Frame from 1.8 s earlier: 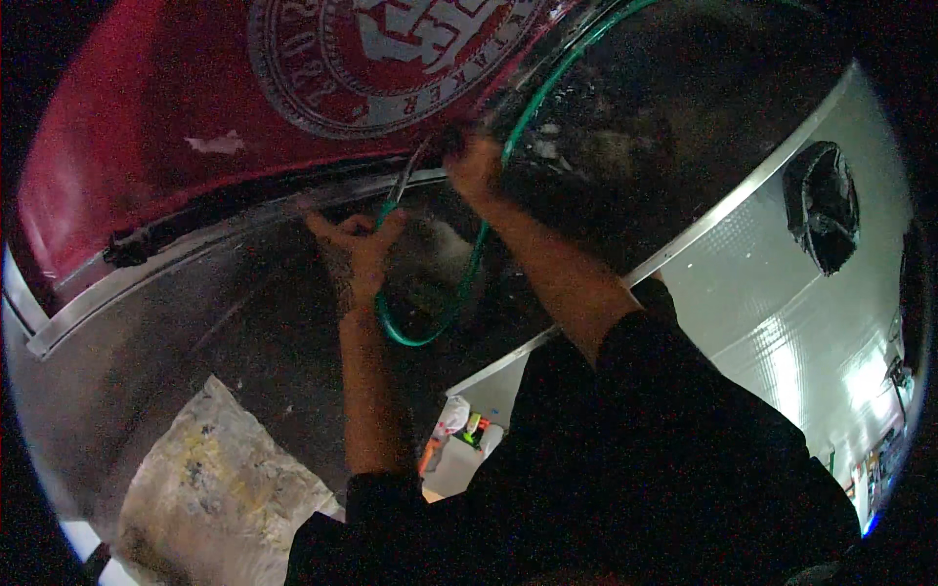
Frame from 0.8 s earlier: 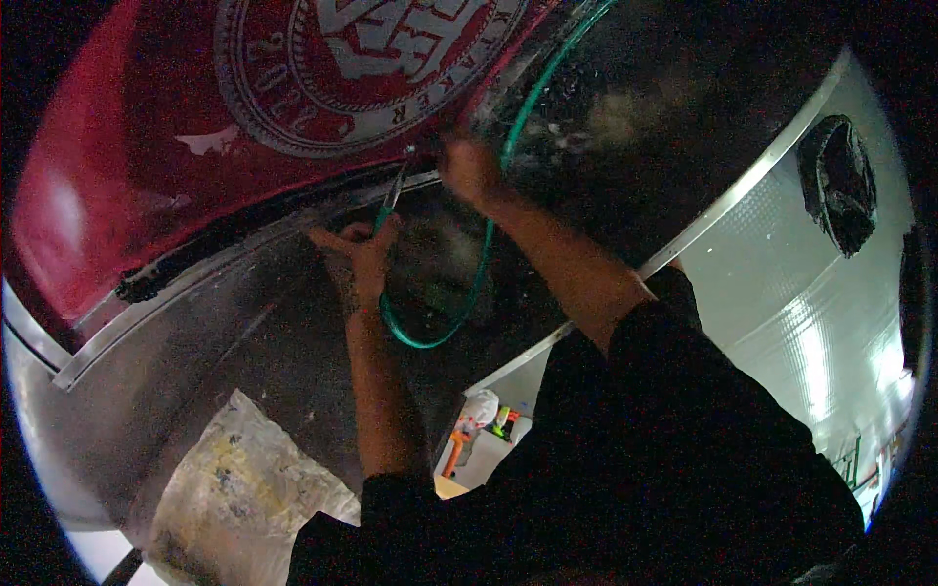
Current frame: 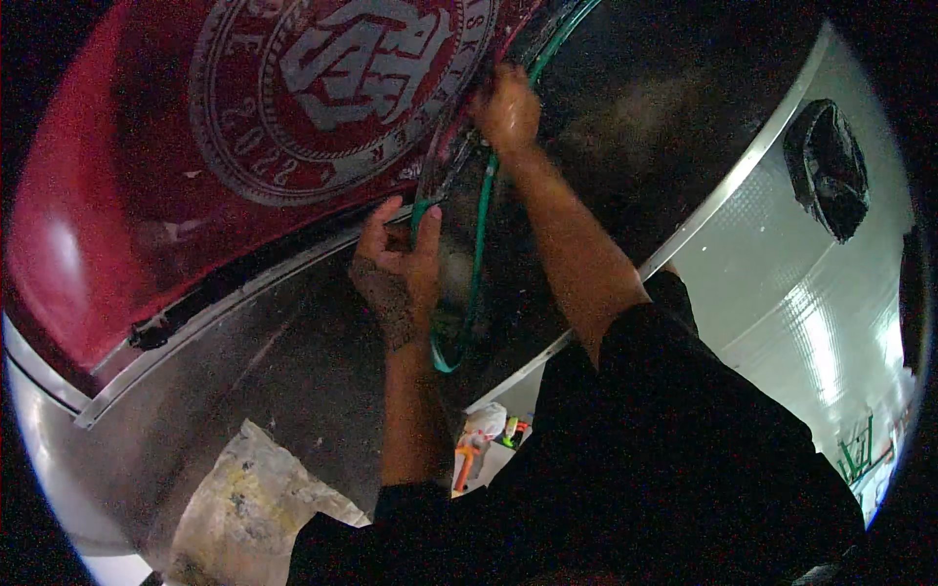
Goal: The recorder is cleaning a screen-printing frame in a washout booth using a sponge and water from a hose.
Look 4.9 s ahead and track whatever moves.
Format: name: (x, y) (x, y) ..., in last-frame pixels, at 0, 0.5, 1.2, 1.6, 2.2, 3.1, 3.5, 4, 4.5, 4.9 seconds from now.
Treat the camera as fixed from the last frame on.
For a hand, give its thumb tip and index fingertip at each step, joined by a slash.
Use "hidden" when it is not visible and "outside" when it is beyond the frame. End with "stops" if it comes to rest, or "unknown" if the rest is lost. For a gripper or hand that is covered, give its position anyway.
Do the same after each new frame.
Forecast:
green garden hose: (478, 264) (490, 240) (503, 226) (483, 252) (480, 272) (458, 262) (461, 203) (498, 145) (543, 57) (562, 44)
dark scrubbing sponge: (485, 85) (483, 69) (467, 109) (471, 105) (482, 159) (474, 144) (544, 33) (519, 60) (559, 28) (565, 42)
left hand: (434, 210)/(394, 196) (440, 170)/(405, 167) (447, 166)/(422, 167) (391, 233)/(379, 240) (416, 262)/(406, 267) (424, 273)/(416, 272) (445, 242)/(435, 236) (509, 153)/(482, 153) (545, 81)/(507, 84) (554, 68)/(521, 72)
right hand: (477, 101)/(493, 76) (473, 85)/(491, 58) (467, 124)/(482, 95) (456, 124)/(467, 108) (494, 163)/(498, 153) (480, 169)/(477, 151) (539, 47)/(543, 31) (529, 86)/(524, 67) (555, 43)/(554, 31) (562, 57)/(559, 41)

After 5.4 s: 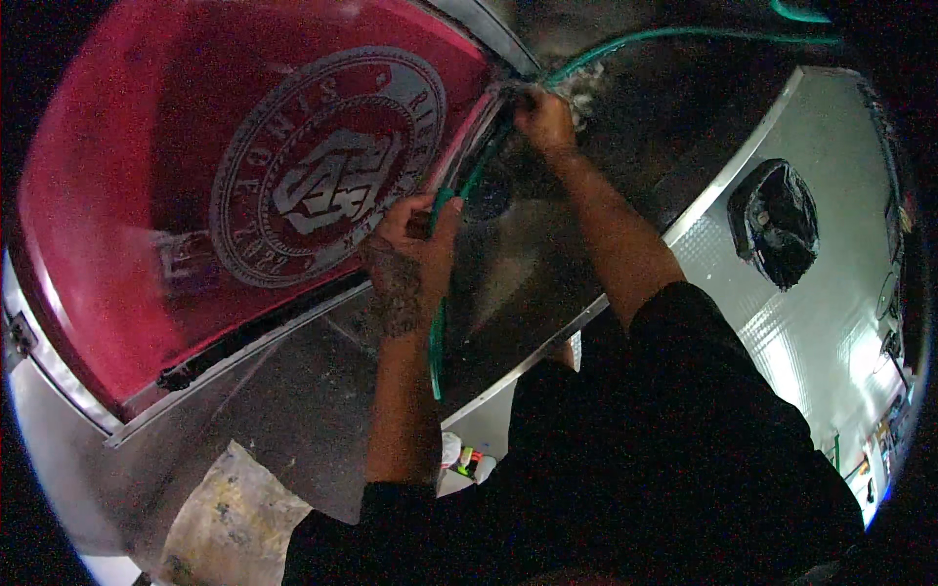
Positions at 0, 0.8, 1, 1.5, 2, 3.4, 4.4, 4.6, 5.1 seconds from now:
green garden hose: (472, 179) (470, 170) (600, 51) (564, 55) (537, 87) (472, 221) (423, 376) (418, 367) (450, 325)
dark scrubbing sponge: (517, 98) (526, 98) (518, 112) (482, 152) (478, 176) (467, 246) (378, 357) (384, 336) (383, 347)
left hand: (458, 206)/(431, 204) (449, 200)/(428, 199) (476, 189)/(456, 186) (467, 231)/(443, 226) (507, 280)/(486, 259) (491, 315)/(472, 291) (404, 398)/(393, 376) (408, 399)/(398, 375) (418, 385)/(403, 365)
right hand: (517, 111)/(520, 101) (521, 101)/(524, 92) (525, 124)/(526, 112) (475, 155)/(482, 143) (493, 182)/(496, 180) (479, 203)/(488, 203) (394, 303)/(380, 267) (386, 275)/(407, 269) (405, 291)/(397, 269)

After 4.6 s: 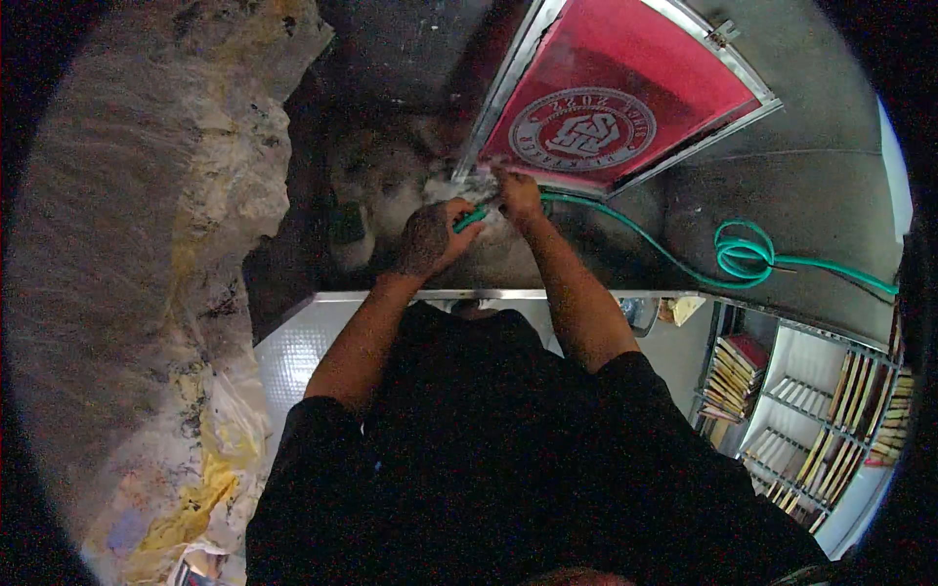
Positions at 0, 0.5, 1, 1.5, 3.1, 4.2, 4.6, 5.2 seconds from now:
green garden hose: (608, 209) (618, 214) (649, 220) (631, 206) (623, 191) (640, 197) (645, 195) (654, 191)
dark scrubbing sponge: (495, 185) (498, 187) (524, 216) (549, 230) (579, 244) stops
ink-stained tape strip: (513, 81) (513, 81) (513, 81) (513, 81) hidden hidden hidden outside
left hand: (482, 226)/(469, 210) (489, 228)/(473, 210) (536, 250)/(523, 234) (579, 258)/(570, 240) (579, 22)/outside (575, 33)/outside (561, 31)/outside (557, 9)/outside
right hand: (495, 168)/(494, 181) (501, 186)/(498, 174) (535, 205)/(528, 210) (558, 223)/(550, 212) (662, 56)/(653, 39) (641, 15)/outside (641, 19)/outside (653, 20)/outside

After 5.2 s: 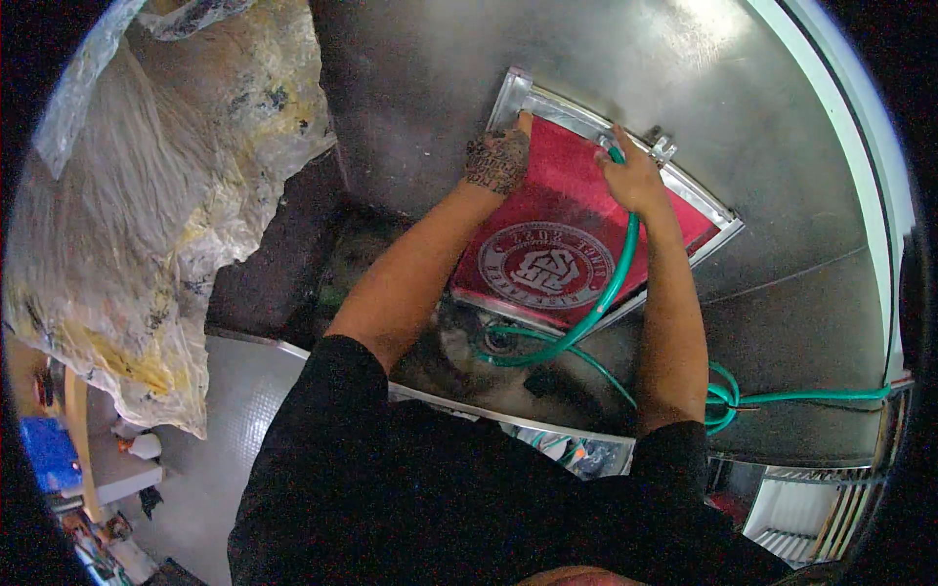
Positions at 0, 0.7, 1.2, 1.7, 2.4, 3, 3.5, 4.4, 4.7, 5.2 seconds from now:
green garden hose: (589, 322) (587, 333) (588, 329) (580, 338) (577, 348) (566, 423) (564, 421) (649, 365) (643, 374) (620, 389)
ink-stained tape strip: (513, 129) (525, 122) (500, 211) (484, 267) stops
ink-stained tape strip: (671, 274) (671, 274) (671, 274) (671, 274) (671, 274) (671, 274) (671, 274) (660, 275) (626, 290) (497, 332)
left hand: (520, 149)/(523, 112) (531, 133)/(525, 129) (544, 257)/(546, 241) (548, 335)/(555, 313) (466, 290)/(481, 299) (580, 259)/(587, 270) (600, 285)/(594, 300) (679, 244)/(673, 251) (605, 305)/(597, 312) (414, 329)/(412, 321)
right hand: (599, 154)/(621, 128) (611, 150)/(618, 125) (601, 150)/(608, 122) (600, 157)/(599, 120) (621, 188)/(627, 159) (605, 317)/(606, 309) (606, 335)/(610, 326) (705, 224)/(705, 197) (702, 239)/(722, 208) (697, 231)/(715, 193)

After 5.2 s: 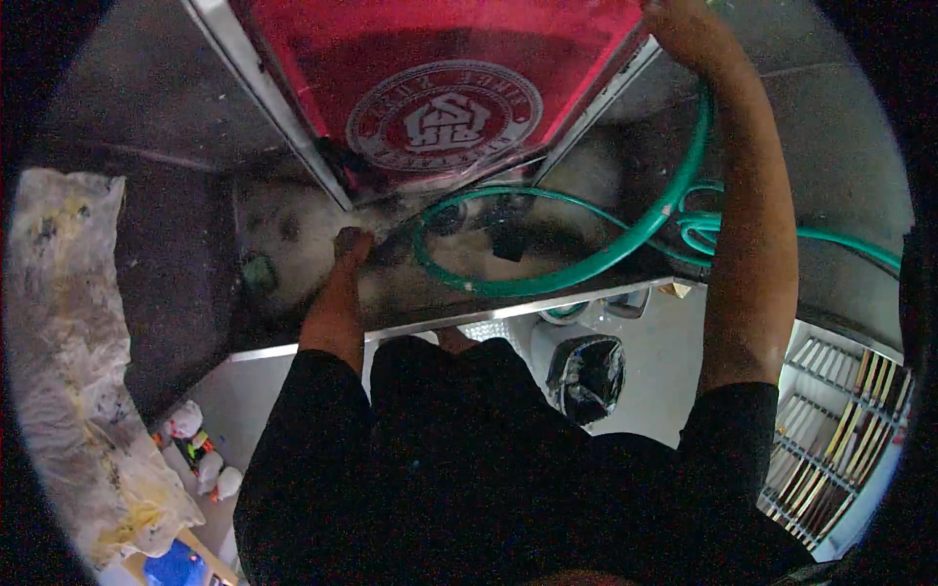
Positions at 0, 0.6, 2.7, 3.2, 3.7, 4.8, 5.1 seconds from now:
green garden hose: (594, 265) (608, 270) (569, 276) (560, 297) (546, 328) (599, 280) (597, 275)
red screen-printing frame: (447, 66) (447, 66) (411, 81) (399, 90) (380, 106) (479, 85) (434, 84)
ink-stained tape strip: (447, 198) (391, 243) (386, 209) (409, 216) hidden hidden hidden
clear ink-stained tape strip: (447, 182) (447, 182) (447, 182) (434, 181) (420, 175) (445, 186) (439, 184)
left hand: (359, 240)/(353, 232) (292, 269)/(301, 258) (386, 211)/(397, 206) (376, 194)/(364, 195) (439, 183)/(428, 187) (479, 222)/(470, 203) (516, 180)/(503, 159)
right hand: (642, 1)/outside (676, 8)/outside outside unknown

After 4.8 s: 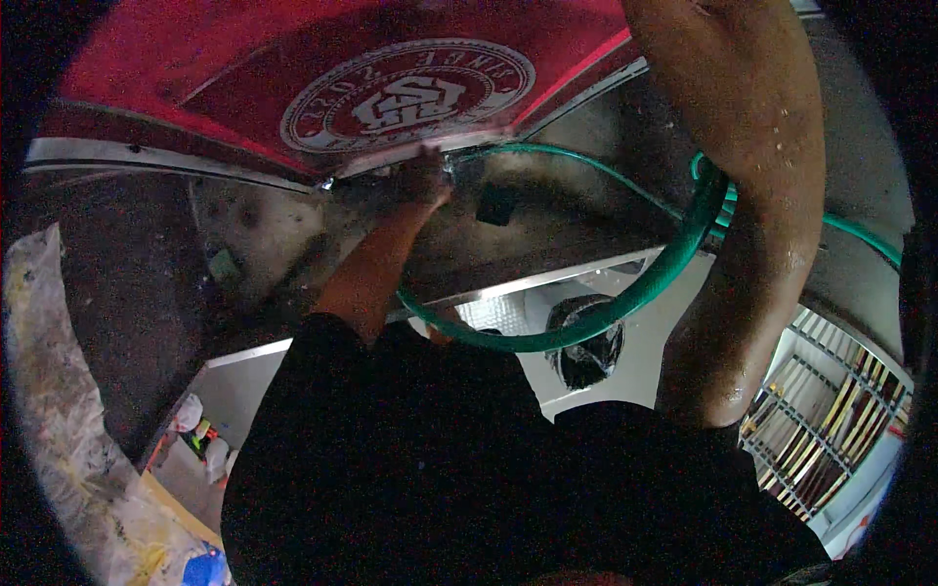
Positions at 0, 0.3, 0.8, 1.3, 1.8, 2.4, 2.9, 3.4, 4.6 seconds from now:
green garden hose: (586, 330) (582, 351) (607, 355) (566, 369) (525, 293) (478, 234) (487, 287) (458, 351) (329, 350)
red screen-printing frame: (388, 59) (294, 88) (349, 60) (295, 137) (347, 97) (353, 82) (366, 100) stops
clear ink-stained tape strip: (403, 158) (399, 154) (400, 148) (392, 154) (305, 211) (216, 281) (199, 326) (310, 242) (253, 245)
left hand: (448, 188)/(436, 167) (485, 136)/(468, 115) (475, 127)/(473, 130) (326, 171)/(330, 171) (218, 199)/(216, 202) (126, 302)/(119, 315) (136, 318)/(137, 309) (391, 186)/(376, 165) (293, 272)/(283, 251)

